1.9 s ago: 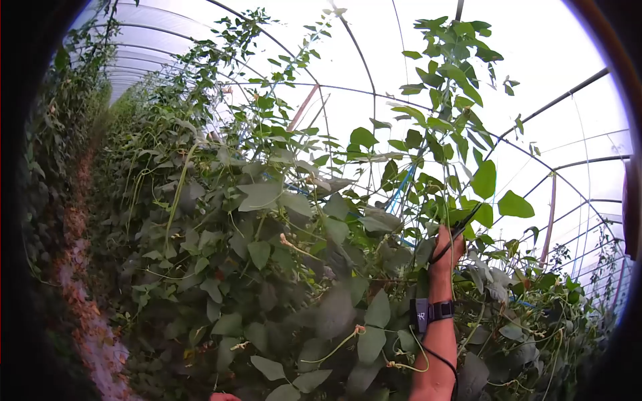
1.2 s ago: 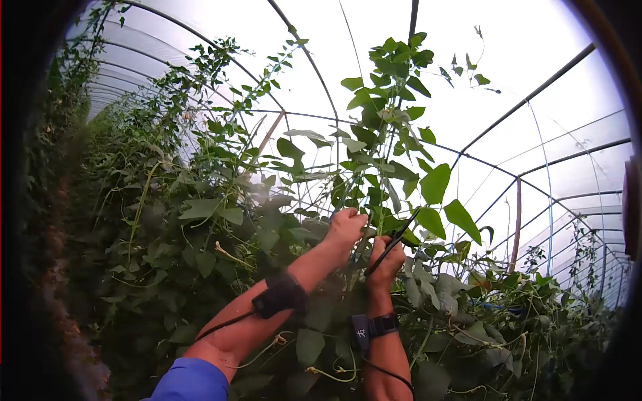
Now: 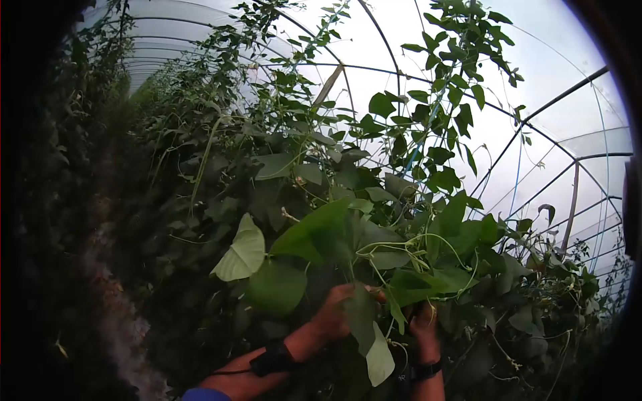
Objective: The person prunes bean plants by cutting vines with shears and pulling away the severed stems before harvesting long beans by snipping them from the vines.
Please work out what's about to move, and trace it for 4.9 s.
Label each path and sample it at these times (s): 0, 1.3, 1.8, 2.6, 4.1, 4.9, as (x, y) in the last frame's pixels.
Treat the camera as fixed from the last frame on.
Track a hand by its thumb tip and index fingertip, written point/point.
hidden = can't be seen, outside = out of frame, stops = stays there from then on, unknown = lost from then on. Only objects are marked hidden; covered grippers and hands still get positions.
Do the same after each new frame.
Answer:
black pruning shears: (429, 306) (366, 362) (366, 359) (464, 206) (423, 219) (421, 205)
bean vine shoot with broad leaves: (346, 259) (267, 326) (249, 327) hidden hidden hidden
left hand: (365, 300)/(377, 297) (300, 315)/(303, 340) (271, 322)/(272, 346) (211, 395)/(210, 383) (418, 135)/(415, 129) (413, 133)/(416, 128)
right hand: (407, 313)/(410, 292) (352, 366)/(367, 377) (352, 360)/(352, 374) (440, 204)/(444, 204) (412, 217)/(418, 217) (408, 215)/(416, 213)

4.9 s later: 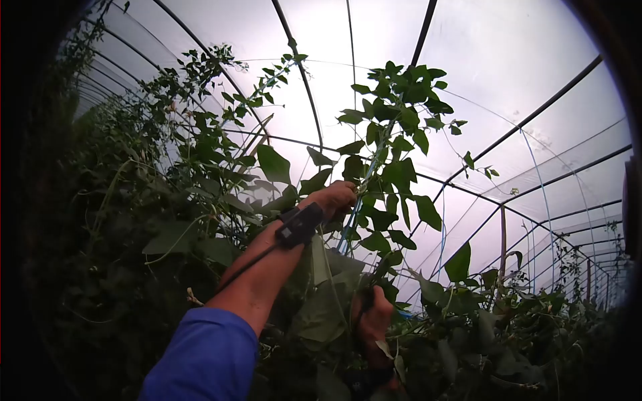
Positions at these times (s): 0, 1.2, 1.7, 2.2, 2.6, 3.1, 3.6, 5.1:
black pruning shears: (371, 283) (384, 215) (393, 237) (371, 251) (374, 253) (393, 249) (388, 198) (395, 204)
long leafy bean vine with buds: (379, 170) (377, 166) (381, 166) (388, 157) (387, 154) (381, 156) (378, 146) (377, 157)
left hand: (354, 203)/(358, 197) (358, 210)/(356, 210) (369, 207)/(362, 216) (373, 210)/(373, 215) (366, 206)/(367, 215) (361, 208)/(359, 220) (363, 217)/(358, 226) (360, 236)/(354, 240)
right hand: (357, 296)/(366, 292) (367, 212)/(370, 214) (372, 230)/(370, 232) (355, 243)/(365, 239) (352, 248)/(363, 242) (367, 244)/(374, 243) (376, 187)/(369, 191) (380, 195)/(377, 204)

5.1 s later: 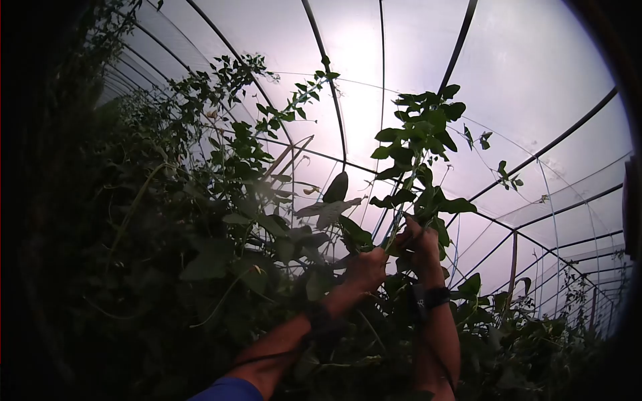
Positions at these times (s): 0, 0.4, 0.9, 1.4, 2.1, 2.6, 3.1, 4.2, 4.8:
black pruning shears: (419, 231) (420, 234) (418, 236) (431, 241) (421, 244) (410, 237) (409, 232) (415, 249) (413, 259)
long leafy bean vine with buds: (409, 188) (409, 190) (410, 188) (408, 194) (409, 199) (411, 196) (414, 188) (412, 205) (415, 214)
left hand: (386, 256)/(380, 259) (386, 259)/(381, 262) (387, 257)/(380, 261) (385, 257)/(379, 260) (386, 257)/(380, 260) (387, 261)/(380, 262) (385, 261)/(379, 263) (387, 268)/(382, 265) (387, 271)/(382, 273)
right hand: (407, 222)/(403, 229) (406, 222)/(399, 231) (410, 216)/(399, 227) (421, 230)/(416, 243) (408, 230)/(401, 231) (394, 231)/(399, 229) (402, 210)/(396, 222) (405, 233)/(408, 243) (406, 240)/(406, 253)

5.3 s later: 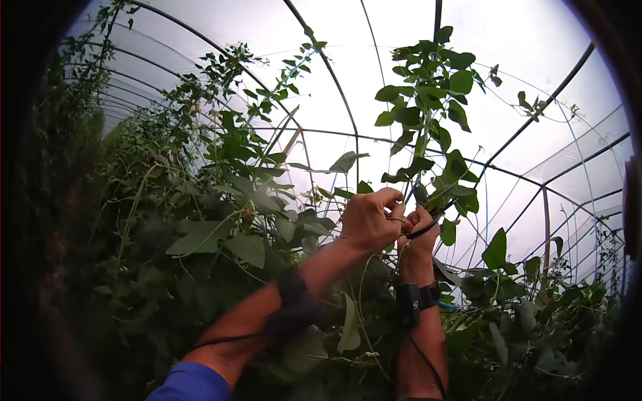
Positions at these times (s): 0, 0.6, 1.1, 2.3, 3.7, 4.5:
black pruning shears: (429, 225) (418, 229) (402, 237) (399, 241) (403, 253) (399, 249)
long leafy bean vine with buds: (426, 160) (415, 166) (411, 171) (407, 164) (406, 153) (408, 153)
left hand: (400, 209)/(398, 197) (397, 200)/(398, 211) (381, 227)/(392, 222) (394, 206)/(397, 200) (389, 185)/(387, 175) (394, 183)/(394, 175)
right hand: (418, 204)/(421, 217) (407, 216)/(409, 218) (396, 220)/(391, 219) (389, 228)/(383, 226) (394, 243)/(396, 249) (388, 242)/(392, 248)

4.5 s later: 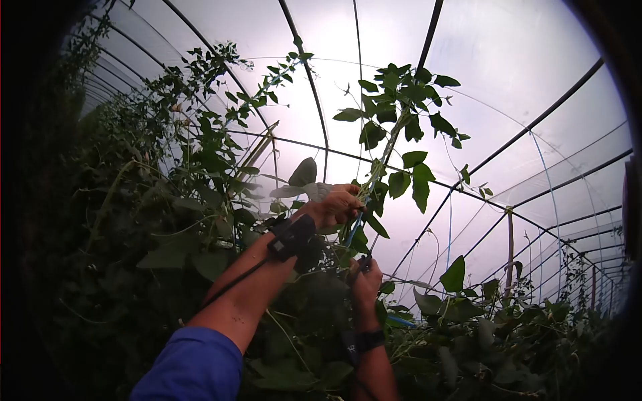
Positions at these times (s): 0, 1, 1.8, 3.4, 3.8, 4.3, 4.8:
black pruning shears: (363, 266) (397, 221) (396, 209) (401, 259) (398, 281) (367, 303) (330, 329)
long leafy bean vine with buds: (379, 175) (372, 175) (382, 172) (377, 211) (376, 241) (381, 237) (371, 246)
left hand: (363, 203)/(363, 195) (361, 199)/(361, 214) (381, 227)/(372, 231) (353, 292)/(350, 295) (340, 309)/(346, 298) (383, 235)/(383, 249) (348, 251)/(354, 264)
right hand: (353, 259)/(357, 265) (384, 213)/(384, 218) (387, 194)/(388, 200) (370, 268)/(377, 257) (373, 283)/(370, 283) (351, 300)/(355, 294) (319, 330)/(327, 315)

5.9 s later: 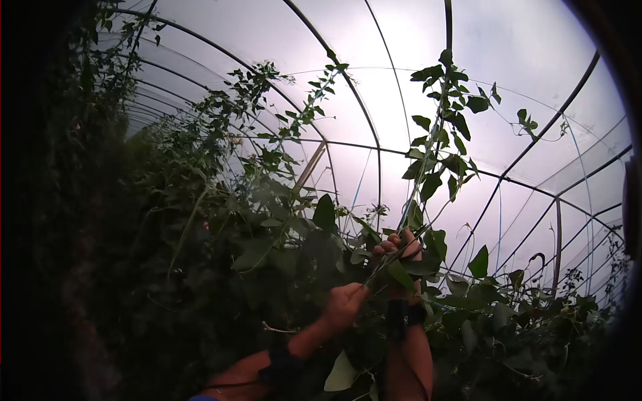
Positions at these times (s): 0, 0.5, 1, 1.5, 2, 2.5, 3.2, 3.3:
black pruning shears: hidden (395, 381) (383, 393) outside (351, 393) (307, 397) (329, 395) (314, 393)
long leafy bean vine with buds: (391, 261) (401, 327) (393, 345) (376, 343) (314, 353) (235, 378) (223, 388) (219, 385)
left hand: (367, 289)/(368, 298) (333, 370)/(342, 364) (381, 354)/(373, 340) (368, 326)/(370, 327) (303, 333)/(311, 342) (232, 345)/(239, 349) (181, 358)/(189, 363) (177, 360)/(185, 367)
right hand: (407, 228)/(398, 239) (382, 366)/(390, 361) (362, 386)/(373, 376) (348, 389)/(356, 381) (338, 395)/(345, 388) outside/(309, 384) (306, 391)/(321, 381) (290, 391)/(304, 380)

